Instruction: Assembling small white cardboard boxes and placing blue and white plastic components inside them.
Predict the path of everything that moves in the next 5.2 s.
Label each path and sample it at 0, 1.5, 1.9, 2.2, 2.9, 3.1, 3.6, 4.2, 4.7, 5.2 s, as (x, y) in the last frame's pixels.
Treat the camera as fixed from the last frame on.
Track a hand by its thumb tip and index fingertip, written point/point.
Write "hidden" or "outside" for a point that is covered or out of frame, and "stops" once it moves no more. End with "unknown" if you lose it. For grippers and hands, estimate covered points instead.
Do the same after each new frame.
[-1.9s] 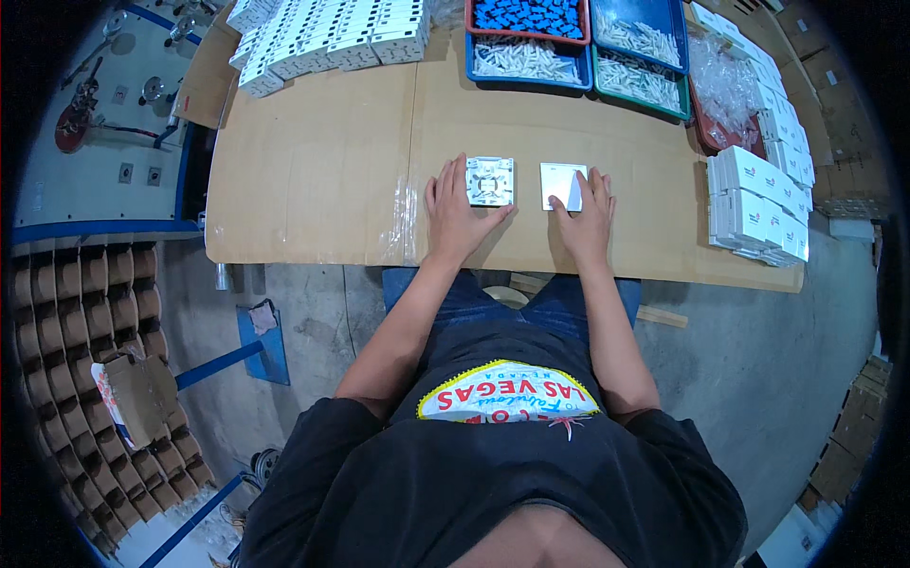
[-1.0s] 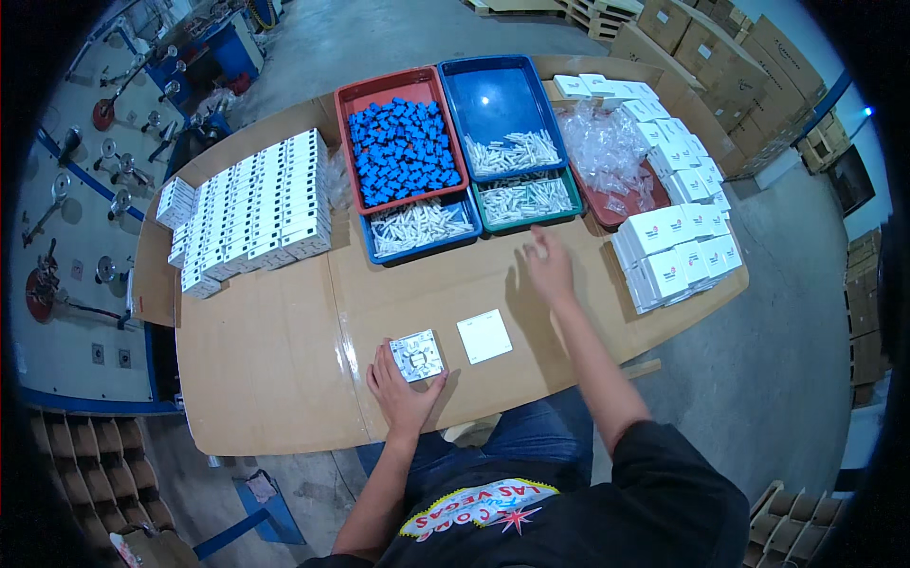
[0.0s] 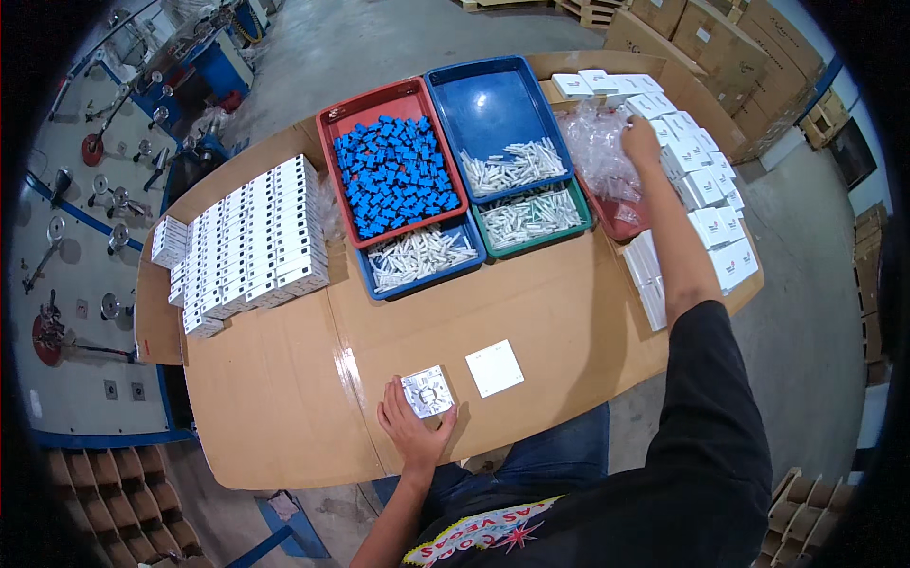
small clear plastic zip bag: hidden (630, 154) (526, 343) (490, 382) (468, 366) (472, 377) (461, 367) (464, 390) (453, 397) (453, 397)
left hand: (454, 408)/(397, 380) (436, 409)/(392, 385) (473, 361)/(467, 348) (471, 362)/(475, 359) (421, 371)/(419, 366) (476, 397)/(468, 391) (464, 397)/(459, 396) (450, 384)/(462, 370) (445, 386)/(447, 384) (453, 389)/(453, 384)
right hand: (627, 127)/(628, 120) (635, 145)/(628, 128) (542, 319)/(528, 291) (508, 362)/(493, 336) (487, 378)/(483, 384) (488, 378)/(486, 382) (485, 379)/(487, 374) (481, 382)/(480, 371) (478, 387)/(479, 380) (481, 388)/(471, 380)

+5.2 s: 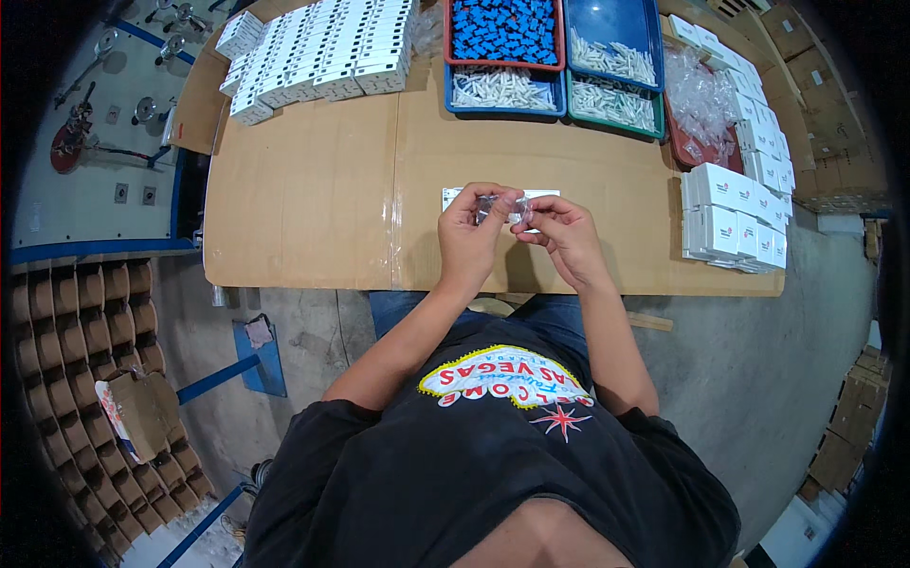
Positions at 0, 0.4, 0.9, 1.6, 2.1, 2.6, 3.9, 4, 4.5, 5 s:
small clear plastic zip bag: (502, 210) (509, 213) (505, 211) (504, 206) (509, 221) (504, 211) (544, 248) (543, 248) (540, 243) (527, 224)
left hand: (510, 195)/(510, 194) (516, 200)/(516, 198) (513, 199)/(514, 199) (512, 208)/(497, 168) (518, 230)/(518, 210) (518, 226)/(511, 196) (553, 286)/(558, 220) (552, 285)/(557, 220) (550, 283)/(548, 215) (535, 250)/(528, 197)
right hand: (529, 214)/(522, 205) (535, 220)/(523, 214) (532, 219)/(522, 218) (533, 215)/(525, 221) (526, 218)/(519, 223) (545, 208)/(533, 197) (543, 223)/(520, 213) (545, 216)/(520, 210) (537, 247)/(514, 242) (530, 242)/(517, 244)

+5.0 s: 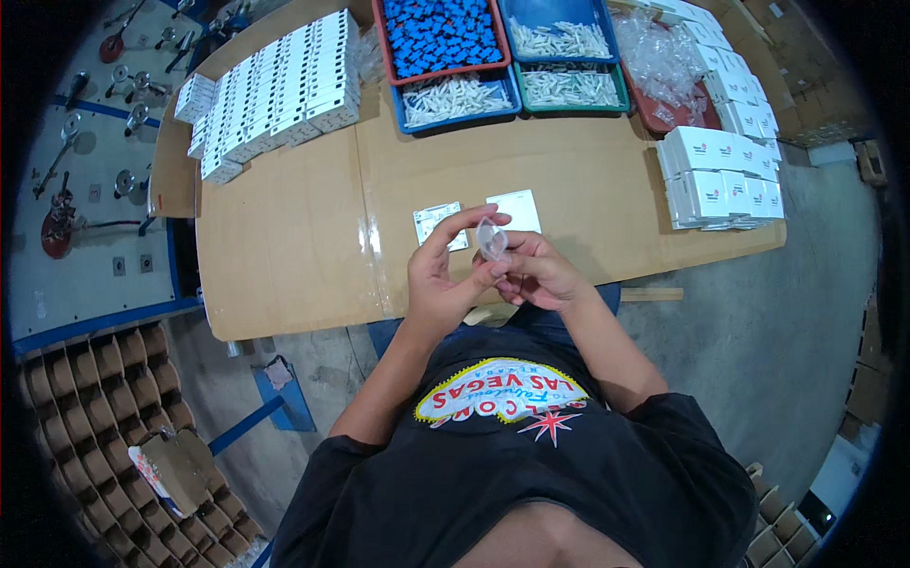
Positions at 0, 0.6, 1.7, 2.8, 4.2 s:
small clear plastic zip bag: (492, 239) (400, 229) (410, 231) (410, 232) (424, 225)
small white plastic piece: hidden hidden hidden (565, 98) (424, 209)
left hand: (503, 265)/(486, 212) (412, 225)/(398, 212) (423, 229)/(406, 216) (422, 228)/(405, 214) (433, 227)/(415, 209)
right hand: (500, 255)/(489, 259) (558, 151)/(556, 142) (559, 91)/(565, 74) (568, 103)/(565, 99) (432, 206)/(430, 201)

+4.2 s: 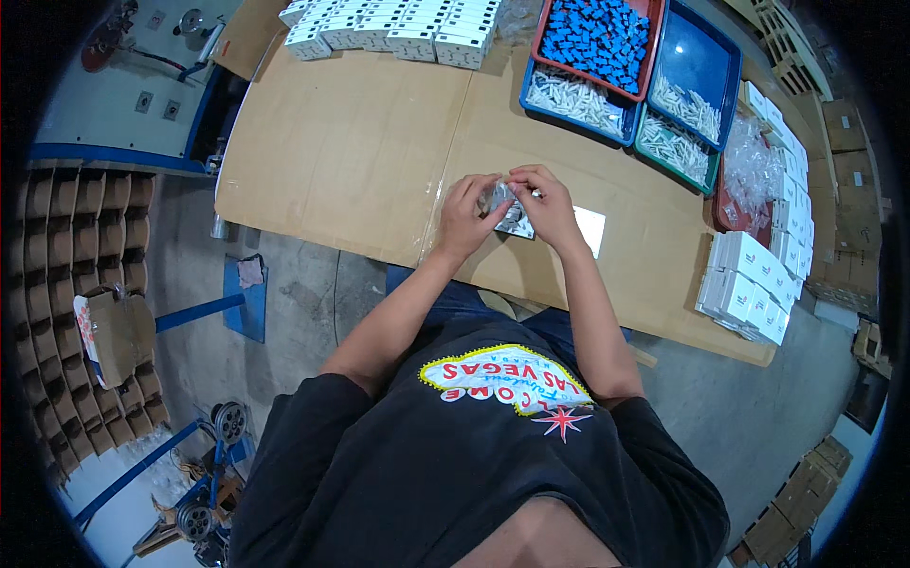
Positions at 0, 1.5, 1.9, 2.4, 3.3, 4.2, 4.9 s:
small white plastic piece: hidden hidden (706, 128) (678, 127) hidden hidden hidden
small white plastic piece: hidden hidden hidden hidden hidden (592, 100) (592, 126)
right hand: (515, 184)/(514, 178) (705, 133)/(708, 130) (703, 127)/(705, 126) (681, 126)/(682, 126) (498, 191)/(496, 188) (590, 99)/(592, 97) (587, 129)/(590, 124)

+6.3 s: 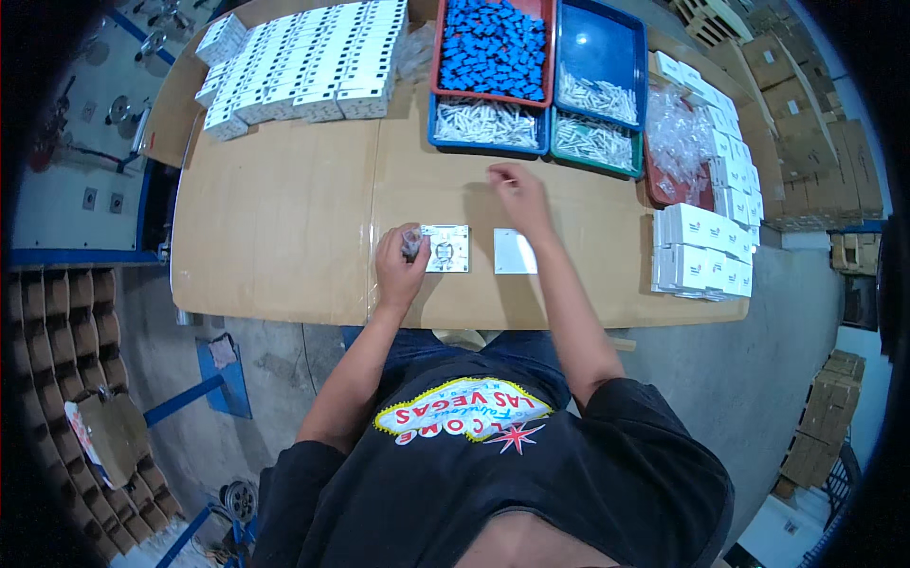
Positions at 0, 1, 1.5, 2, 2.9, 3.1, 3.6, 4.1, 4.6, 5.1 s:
small clear plastic zip bag: (411, 243) (409, 246) (417, 240) (415, 241) (413, 234) (411, 241) (408, 244) (409, 247) (412, 239) (437, 251)
small white plastic piece: hidden hidden (548, 167) (429, 226) hidden hidden hidden hidden hidden hidden
small white plastic piece: hidden hidden hidden hidden hidden hidden hidden (620, 98) (555, 134) (467, 226)
left hand: (427, 240)/(417, 230) (426, 241)/(415, 231) (432, 239)/(419, 230) (431, 240)/(417, 228) (429, 241)/(412, 230) (428, 244)/(415, 233) (424, 239)/(412, 235) (424, 240)/(412, 235) (425, 233)/(411, 227) (459, 251)/(449, 240)
right hand: (494, 177)/(493, 172) (581, 149)/(582, 150) (549, 167)/(549, 163) (419, 227)/(418, 221) (413, 229)/(414, 231) (410, 235)/(412, 240) (579, 116)/(580, 113) (612, 103)/(618, 97) (546, 138)/(553, 126) (465, 230)/(469, 219)

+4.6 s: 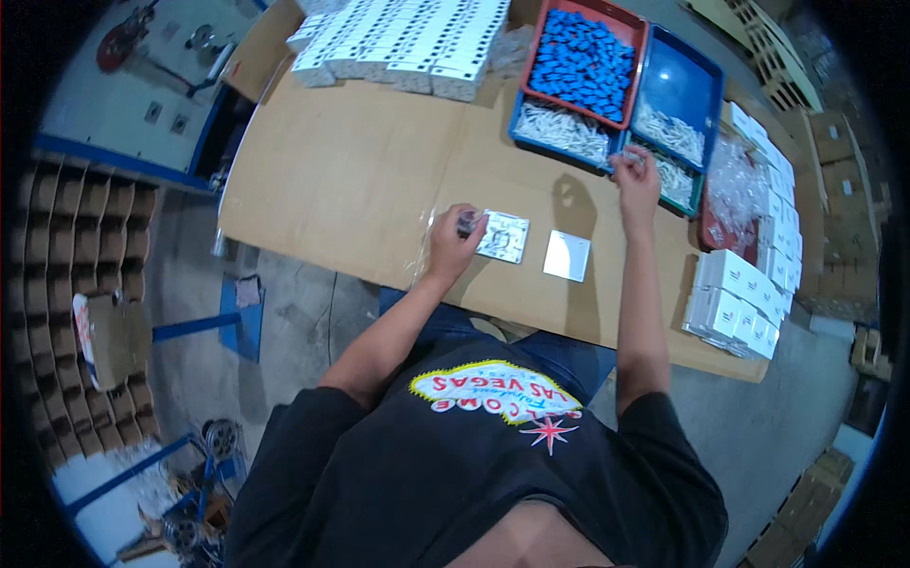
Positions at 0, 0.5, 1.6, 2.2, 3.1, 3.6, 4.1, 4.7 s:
small clear plastic zip bag: (469, 223) (493, 238) (503, 260) (512, 247) stops
small white plastic piece: (623, 156) (527, 220) hidden hidden hidden hidden hidden hidden
left hand: (484, 220)/(471, 212) (514, 242)/(506, 230) (500, 239)/(516, 245) (512, 238)/(516, 237) (514, 234)/(517, 228) (517, 239)/(520, 232) (521, 243)/(524, 236) (512, 236)/(517, 227)
right hand: (614, 158)/(622, 148) (525, 223)/(530, 214) (521, 259)/(519, 259) (531, 243)/(530, 238) (536, 241)/(538, 236) (536, 244)/(537, 238) (535, 241)/(535, 238) (530, 240)/(531, 236)

